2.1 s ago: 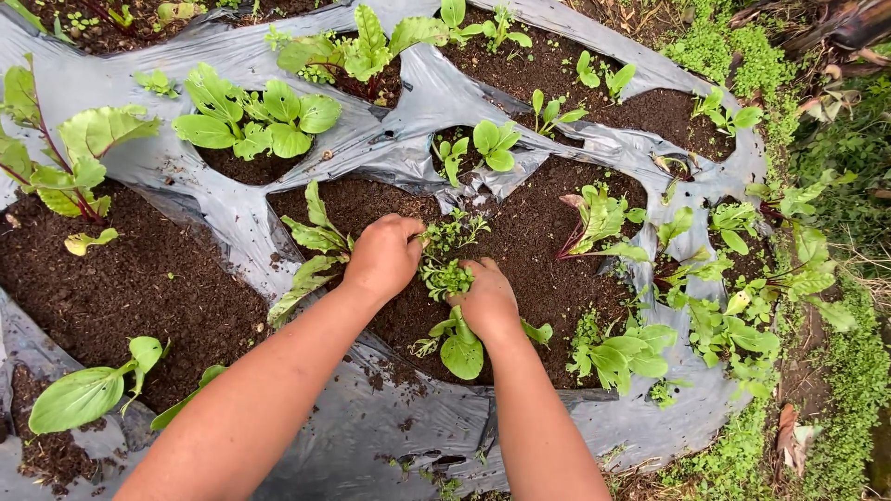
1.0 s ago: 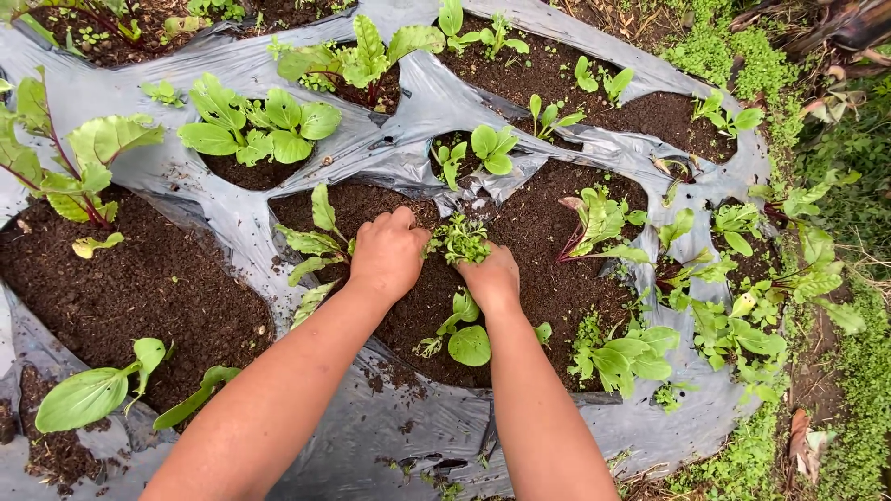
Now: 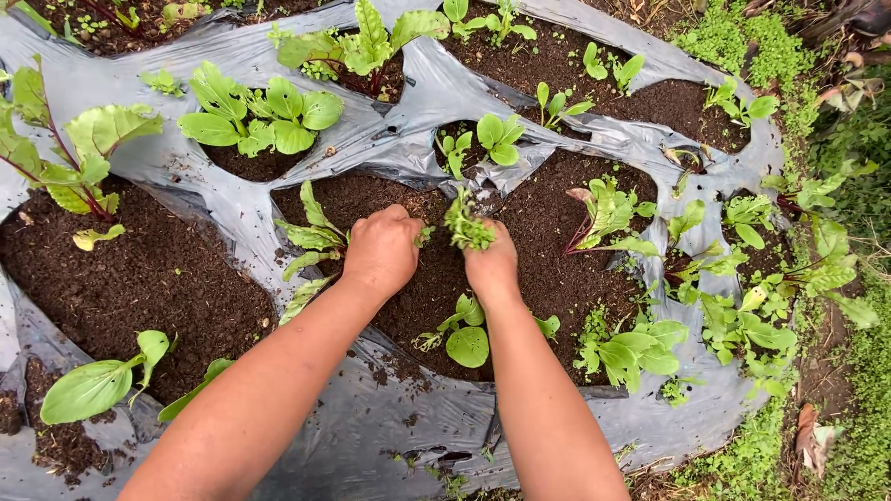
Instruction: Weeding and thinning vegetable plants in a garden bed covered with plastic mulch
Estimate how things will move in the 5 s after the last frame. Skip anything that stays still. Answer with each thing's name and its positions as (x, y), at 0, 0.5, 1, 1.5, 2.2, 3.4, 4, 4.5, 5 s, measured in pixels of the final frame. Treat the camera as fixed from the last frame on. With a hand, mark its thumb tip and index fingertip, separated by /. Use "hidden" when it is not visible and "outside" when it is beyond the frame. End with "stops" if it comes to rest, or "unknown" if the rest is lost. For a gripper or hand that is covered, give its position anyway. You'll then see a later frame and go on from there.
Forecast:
bunch of small-leaved green weeds: (466, 225) (420, 242) (419, 214) (457, 225) (460, 261) (546, 464) (556, 477) hidden hidden
left hand: (408, 240)/(416, 238) (397, 240)/(405, 246) (394, 232)/(404, 225) (397, 233)/(410, 216) (400, 243)/(411, 227) (439, 327)/(469, 294) (532, 412)/(551, 376) (635, 397)/(620, 339) (631, 437)/(630, 379)
right hand: (464, 239)/(464, 231) (441, 255)/(426, 234) (428, 236)/(429, 205) (460, 245)/(465, 235) (469, 288)/(470, 261) (568, 497)/(547, 463) (571, 489)/(562, 478) (620, 302)/(604, 286) (586, 321)/(568, 314)

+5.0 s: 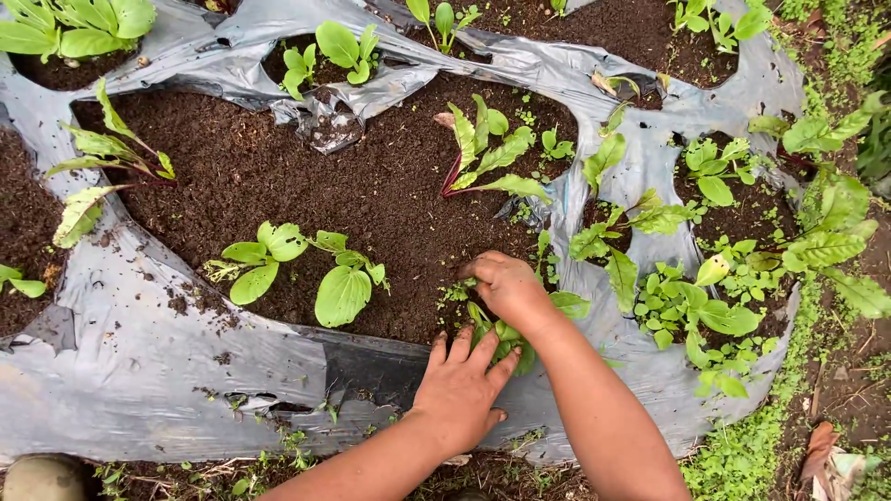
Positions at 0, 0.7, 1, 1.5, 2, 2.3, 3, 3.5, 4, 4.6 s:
clump of tiny weeds with soil: (457, 292) (457, 292) (457, 292) (457, 292) (469, 288) (461, 294) (462, 281) (472, 273) (553, 320) hidden
left hand: (503, 418)/(514, 352) (505, 424)/(520, 361) (500, 428)/(520, 364) (494, 420)/(516, 366) (486, 416)/(516, 368) (486, 421)/(514, 369) (486, 440)/(516, 386) (484, 451)/(517, 400) (467, 446)/(494, 398) (460, 288)/(491, 275)
right hand: (484, 284)/(460, 274) (507, 285)/(496, 257) (497, 272)/(492, 258) (493, 277)/(480, 250) (499, 298)/(483, 261) (487, 293)/(469, 277) (488, 290)/(475, 271) (469, 270)/(470, 247) (546, 311)/(541, 298) (460, 333)/(454, 315)

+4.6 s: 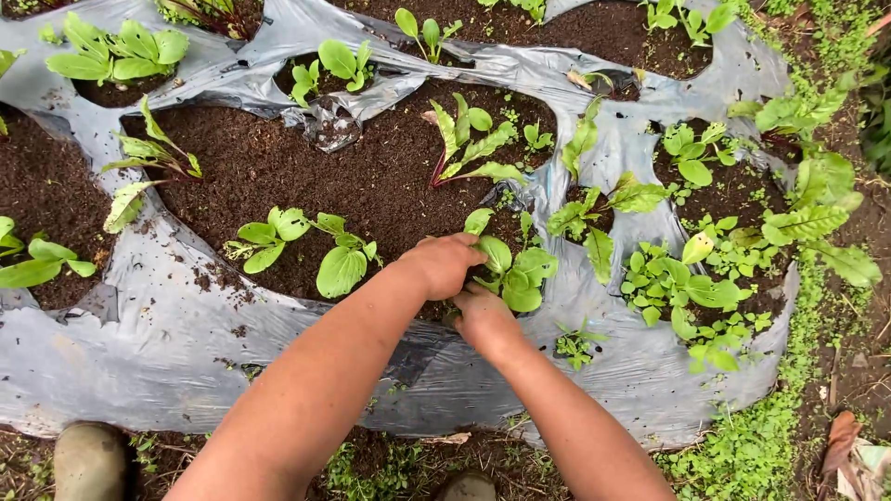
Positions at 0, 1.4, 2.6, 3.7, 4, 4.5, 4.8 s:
thin seedling with pale oval leaves: (526, 227) (526, 227) (526, 227) (522, 257) (536, 244) (489, 267) (478, 263)
left hand: (454, 270)/(484, 259) (491, 312)/(535, 299) (442, 309)/(435, 268) (528, 370)/(533, 315) (531, 379)/(538, 324) (511, 379)/(532, 333) (506, 366)/(526, 334)
right hand: (458, 317)/(453, 301) (515, 341)/(515, 321) (553, 292)/(557, 289) (562, 275)/(541, 258) (564, 268)/(547, 255) (528, 288)/(517, 274) (509, 284)/(498, 276)

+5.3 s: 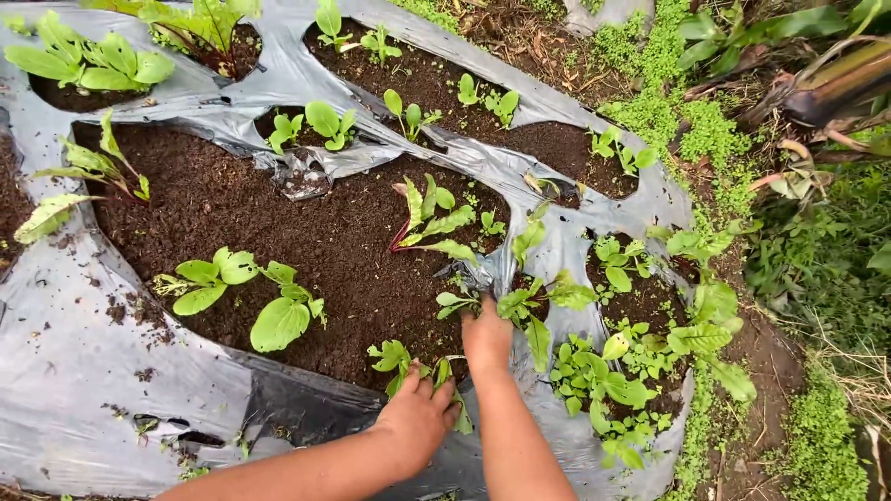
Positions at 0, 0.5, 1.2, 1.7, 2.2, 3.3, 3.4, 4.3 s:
thin seedling with pale oval leaves: (452, 303) (432, 295) (393, 322) (402, 327) (411, 332) stops
left hand: (440, 433)/(458, 406) (436, 454)/(462, 409) (445, 469)/(466, 408) (389, 332)/(412, 330) (405, 334)/(411, 333) stops
right hand: (469, 311)/(485, 296) (463, 296)/(468, 274) (452, 309)/(451, 292) (481, 263)/(489, 253) (488, 255)/(483, 253) (473, 303)/(484, 289) (448, 306)/(469, 284) (419, 282)/(414, 265)

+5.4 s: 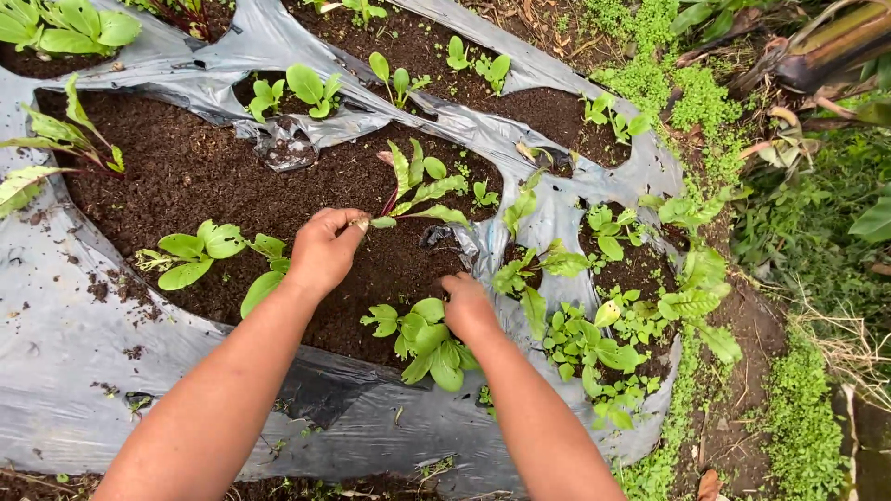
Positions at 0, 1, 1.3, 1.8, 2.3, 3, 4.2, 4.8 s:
thin seedling with pale oval leaves: (379, 223) (371, 237) (387, 318) (427, 471) stops
small green weed tuft: (486, 399) hidden hidden (491, 396) (520, 390) (489, 456) hidden hidden
left hand: (362, 225)/(366, 219) (351, 241)/(357, 230) (374, 312)/(382, 318) (433, 487)/(448, 439) (465, 429)/(464, 399) (446, 349)/(459, 303) (496, 337)/(497, 313) (513, 369)/(502, 316)
right hand: (444, 302)/(444, 284) (363, 311)/(365, 287) (411, 397)/(402, 384) (510, 421)/(507, 378) (518, 387)/(521, 386) (507, 471)/(489, 458) (531, 291)/(518, 279) (541, 285)/(500, 270)

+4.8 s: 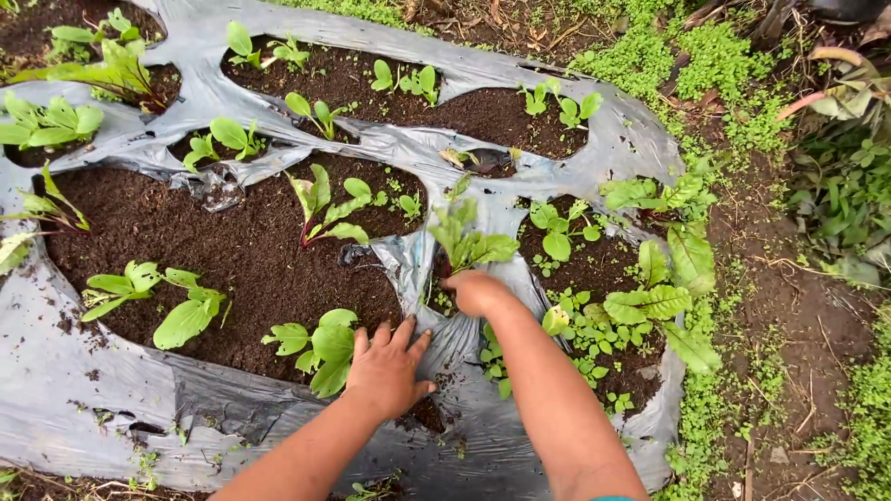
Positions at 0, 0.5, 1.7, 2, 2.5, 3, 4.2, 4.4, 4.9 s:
yellowed leaf with stem: hidden hidden hidden hidden hidden hidden (415, 313) (436, 327) (412, 311)
left hand: (435, 387)/(428, 330) (438, 393)/(424, 336) (413, 337)/(409, 307) (449, 306)/(461, 265) (439, 350)/(465, 334) (456, 347)/(469, 337) (454, 348)/(468, 338) (464, 344)/(472, 338) (461, 335)/(467, 327)
right hand: (475, 295)/(440, 282) (435, 303)/(429, 288) (483, 442)/(469, 427) (539, 253)/(540, 238) (486, 277)/(465, 260) (463, 281)/(456, 274) (451, 280)/(436, 274) (452, 279)/(448, 259) (492, 282)/(484, 269)

